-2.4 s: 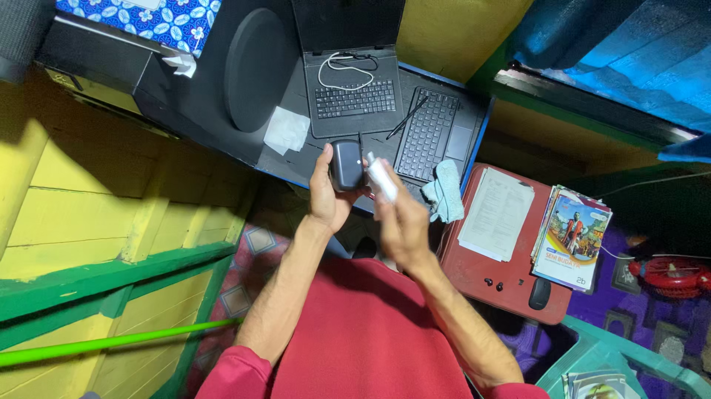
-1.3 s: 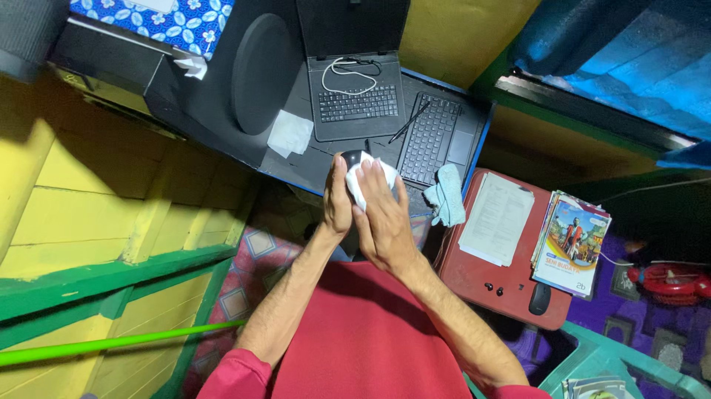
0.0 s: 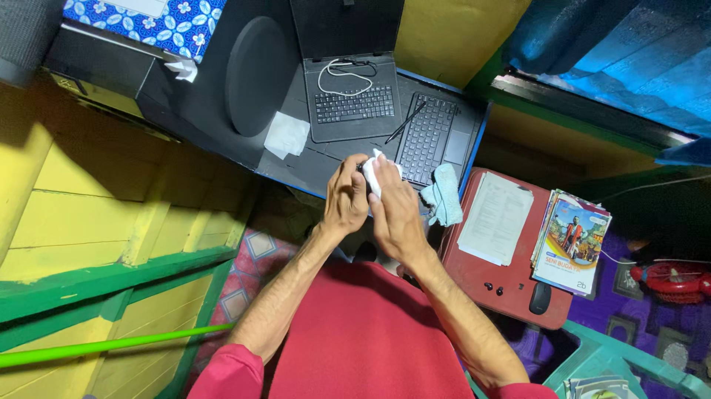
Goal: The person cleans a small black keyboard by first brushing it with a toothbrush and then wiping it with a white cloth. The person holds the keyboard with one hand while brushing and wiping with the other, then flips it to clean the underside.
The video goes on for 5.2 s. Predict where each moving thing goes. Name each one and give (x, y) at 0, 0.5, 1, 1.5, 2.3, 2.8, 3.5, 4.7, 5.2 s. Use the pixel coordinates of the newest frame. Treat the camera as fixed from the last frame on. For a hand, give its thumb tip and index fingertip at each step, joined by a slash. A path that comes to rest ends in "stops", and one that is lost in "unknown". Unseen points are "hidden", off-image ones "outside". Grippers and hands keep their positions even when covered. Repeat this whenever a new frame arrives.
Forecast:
black earbud charging case: (362, 170) (355, 176) (354, 171) (362, 179) (360, 176) (349, 189) (332, 206) (345, 197) (352, 194)
crumpled white wipe: (379, 174) (372, 174) (404, 175) (387, 177) (388, 185) (388, 180) (423, 183) stops
left hand: (360, 174)/(364, 158) (356, 189)/(358, 163) (348, 163)/(346, 155) (340, 174)/(343, 161) (352, 181)/(345, 163) (332, 185)/(331, 173) (338, 199)/(332, 188) (344, 179)/(347, 173) (351, 180)/(357, 171)
right hand: (375, 198)/(377, 165) (372, 201)/(372, 168) (418, 177)/(403, 168) (384, 198)/(393, 168) (369, 216)/(372, 182) (399, 175)/(389, 177) (419, 149)/(431, 131) (366, 204)/(367, 204) (373, 202)/(377, 203)

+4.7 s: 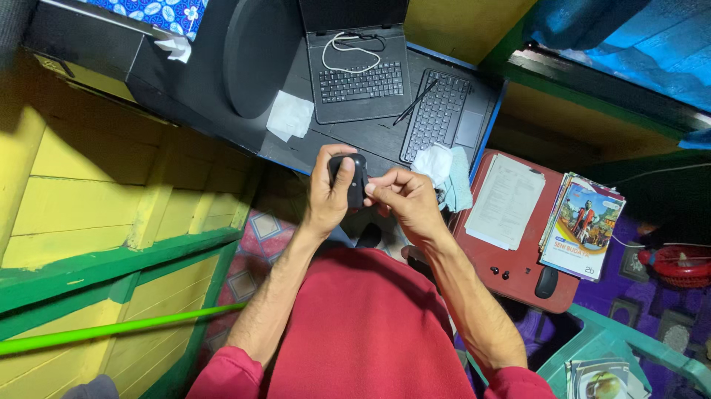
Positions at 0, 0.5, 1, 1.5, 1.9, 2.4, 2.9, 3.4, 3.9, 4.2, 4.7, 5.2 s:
black earbud charging case: (350, 180) (358, 177) (368, 167) (362, 175) (362, 194) (368, 237) (397, 317) (426, 341) (471, 320) (489, 294) (478, 261) (471, 249)
left hand: (350, 161)/(352, 154) (357, 162)/(363, 152) (340, 157)/(357, 140) (362, 180)/(352, 143) (364, 204)/(351, 164) (359, 227)/(355, 199) (379, 305)/(380, 270) (405, 342)/(408, 308) (442, 321)/(448, 296) (467, 300)/(468, 279) (460, 268)/(460, 247) (452, 256)/(454, 233)
right hand: (372, 187)/(373, 187) (379, 185)/(384, 186) (377, 198)/(383, 170) (376, 203)/(383, 173) (376, 210)/(381, 187) (374, 235)/(381, 218) (388, 310)/(393, 284) (421, 345)/(427, 313) (458, 325)/(463, 297) (475, 299)/(483, 273) (468, 267)/(474, 247) (462, 255)/(472, 237)

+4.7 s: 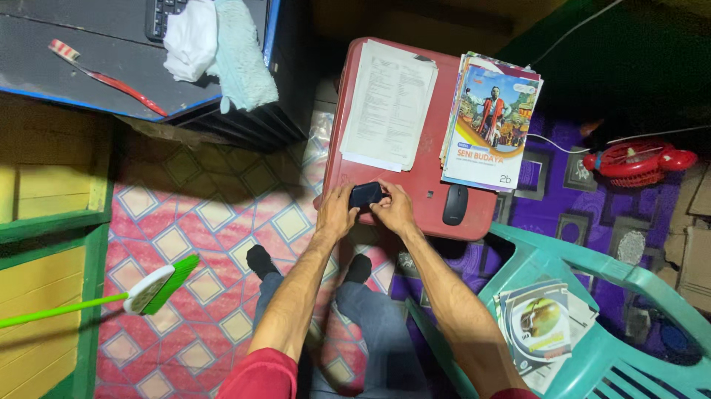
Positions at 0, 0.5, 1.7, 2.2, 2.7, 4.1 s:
black earbud charging case: (366, 195) (365, 181) (357, 172) stops
left hand: (358, 208)/(352, 180) (355, 194)/(352, 165) (159, 168)/(151, 149) (19, 144)/(6, 130) outside outside
right hand: (372, 204)/(378, 178) (369, 192)/(380, 166) (212, 175)/(238, 133) (127, 107)/(148, 77) outside outside

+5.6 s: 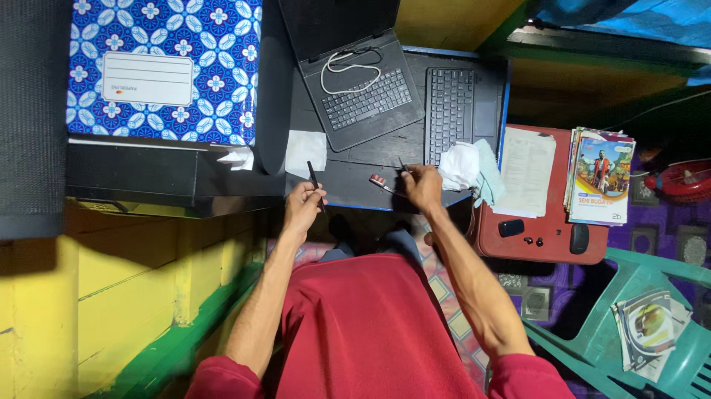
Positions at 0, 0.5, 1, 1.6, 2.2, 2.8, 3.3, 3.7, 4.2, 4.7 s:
folded white tissue: (306, 153) (306, 153) (306, 153) (306, 153) (306, 153) (306, 153) (307, 146) (352, 133) (415, 162) (472, 198)
black stylus pen: (317, 186) (340, 180) (371, 146) (369, 157) (343, 181) (298, 194) (299, 184) (306, 165) (386, 160) (451, 183)
small black pen cap: (402, 166) (409, 159) (419, 180) (397, 191) hidden hidden hidden hidden hidden hidden
left hand: (321, 190)/(322, 184) (344, 176)/(345, 176) (364, 149)/(367, 144) (367, 158)/(369, 153) (343, 180)/(348, 186) (306, 191)/(305, 197) (306, 188)/(306, 193) (330, 155)/(327, 173) (397, 160)/(396, 167) (451, 190)/(450, 188)
right hand: (401, 170)/(407, 163) (408, 167)/(410, 161) (427, 187)/(413, 185) (406, 195)/(394, 195) (374, 195)/(367, 200) (315, 141)/(319, 127) (315, 133)/(322, 130) (354, 134)/(359, 118) (413, 202)/(417, 190) (506, 182)/(495, 157)

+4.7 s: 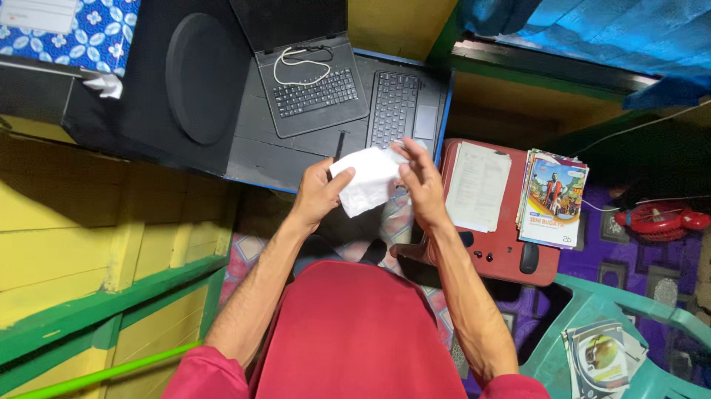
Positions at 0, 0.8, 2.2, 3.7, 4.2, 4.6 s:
folded white tissue: (368, 180) (424, 194) (406, 181) (414, 185) (415, 193) (426, 216)
left hand: (351, 171)/(355, 172) (340, 166)/(337, 159) (366, 175)/(371, 161) (396, 189)/(381, 167) (396, 192)/(391, 173) (408, 207)/(403, 202)
right hand: (404, 169)/(403, 149) (440, 187)/(432, 181) (447, 185)/(440, 183) (427, 191)/(428, 167) (431, 185)/(427, 178) (431, 206)/(422, 190)

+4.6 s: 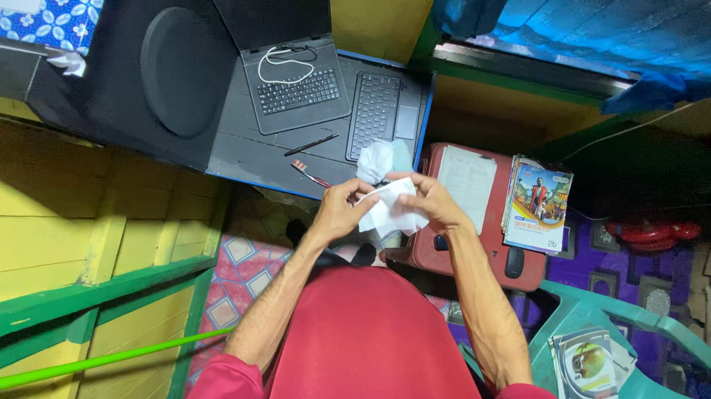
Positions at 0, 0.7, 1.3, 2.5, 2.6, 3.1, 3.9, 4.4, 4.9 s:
folded white tissue: (392, 207) (397, 200) (396, 197) (368, 169) (384, 152) (434, 137) (380, 177) (406, 154) (388, 160)
black stylus pen: (311, 145) (311, 145) (316, 151) (371, 151) (365, 164) (371, 160) (382, 167) (377, 164) (366, 179)
left hand: (377, 199)/(373, 195) (331, 172)/(328, 172) (309, 160)/(307, 153) (351, 159)/(362, 165) (355, 163)/(365, 170) (359, 169)/(369, 167) (364, 179)/(370, 177) (363, 179)/(370, 176) (360, 184)/(367, 178)
right hand: (399, 198)/(392, 184) (397, 186)/(393, 182) (398, 181)/(393, 179) (368, 195)/(364, 159) (379, 182)/(377, 148) (441, 139)/(439, 132) (386, 206)/(374, 177) (415, 184)/(417, 148) (395, 191)/(387, 157)

